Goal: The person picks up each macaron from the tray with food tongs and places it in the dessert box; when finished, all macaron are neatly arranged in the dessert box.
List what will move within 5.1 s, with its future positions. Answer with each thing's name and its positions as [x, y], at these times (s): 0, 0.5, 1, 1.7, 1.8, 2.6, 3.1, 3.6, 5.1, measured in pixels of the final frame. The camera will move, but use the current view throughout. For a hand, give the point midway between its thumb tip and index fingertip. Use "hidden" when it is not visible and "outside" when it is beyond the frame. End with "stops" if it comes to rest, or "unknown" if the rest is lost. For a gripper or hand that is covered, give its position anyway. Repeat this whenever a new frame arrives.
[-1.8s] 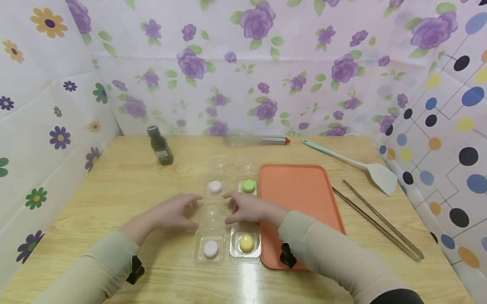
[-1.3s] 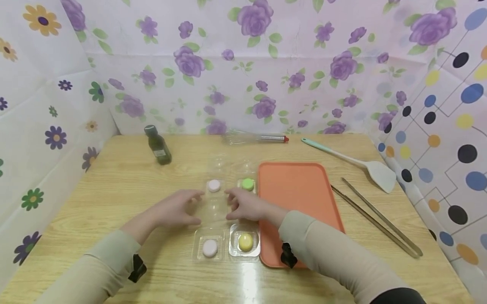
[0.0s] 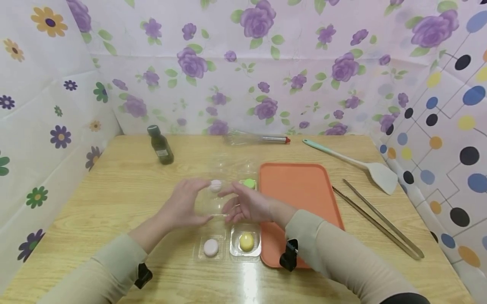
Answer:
clear plastic dessert box lid: [212, 203] [213, 208] [212, 223] [208, 243] [208, 244] [209, 239] stops
left hand: [210, 199] [210, 205] [208, 220] [204, 241] [204, 240] [203, 236] [205, 219] [218, 184] [238, 160]
right hand: [222, 188] [220, 198] [216, 219] [211, 241] [212, 241] [215, 235] [231, 211] [251, 185] [253, 163]

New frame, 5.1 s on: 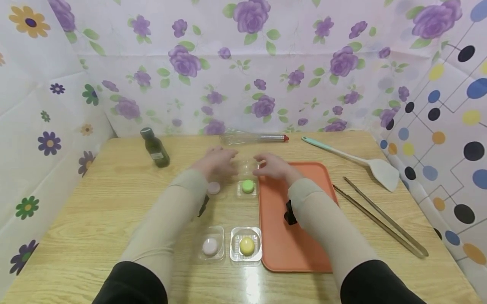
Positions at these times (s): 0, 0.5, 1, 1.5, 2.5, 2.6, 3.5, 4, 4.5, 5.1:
clear plastic dessert box lid: [246, 165] [247, 156] [245, 159] [244, 164] [247, 181] [246, 183] [245, 187] stops
left hand: [236, 161] [239, 154] [240, 158] [240, 162] [240, 178] [239, 181] [228, 172] [207, 162] [212, 161] [215, 157]
right hand: [251, 163] [254, 156] [254, 151] [251, 154] [248, 178] [249, 180] [245, 175] [228, 160] stops

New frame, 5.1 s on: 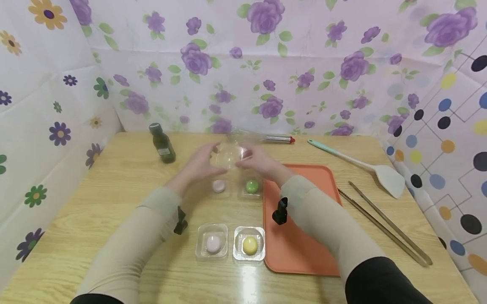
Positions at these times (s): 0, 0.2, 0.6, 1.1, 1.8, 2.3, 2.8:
clear plastic dessert box lid: [227, 156] [227, 158] [225, 163] [223, 166] [220, 165] [219, 170] [218, 182]
left hand: [222, 155] [222, 158] [222, 162] [220, 165] [216, 161] [214, 167] [213, 179]
right hand: [234, 156] [233, 157] [234, 155] [230, 155] [225, 160] [220, 168] [220, 180]

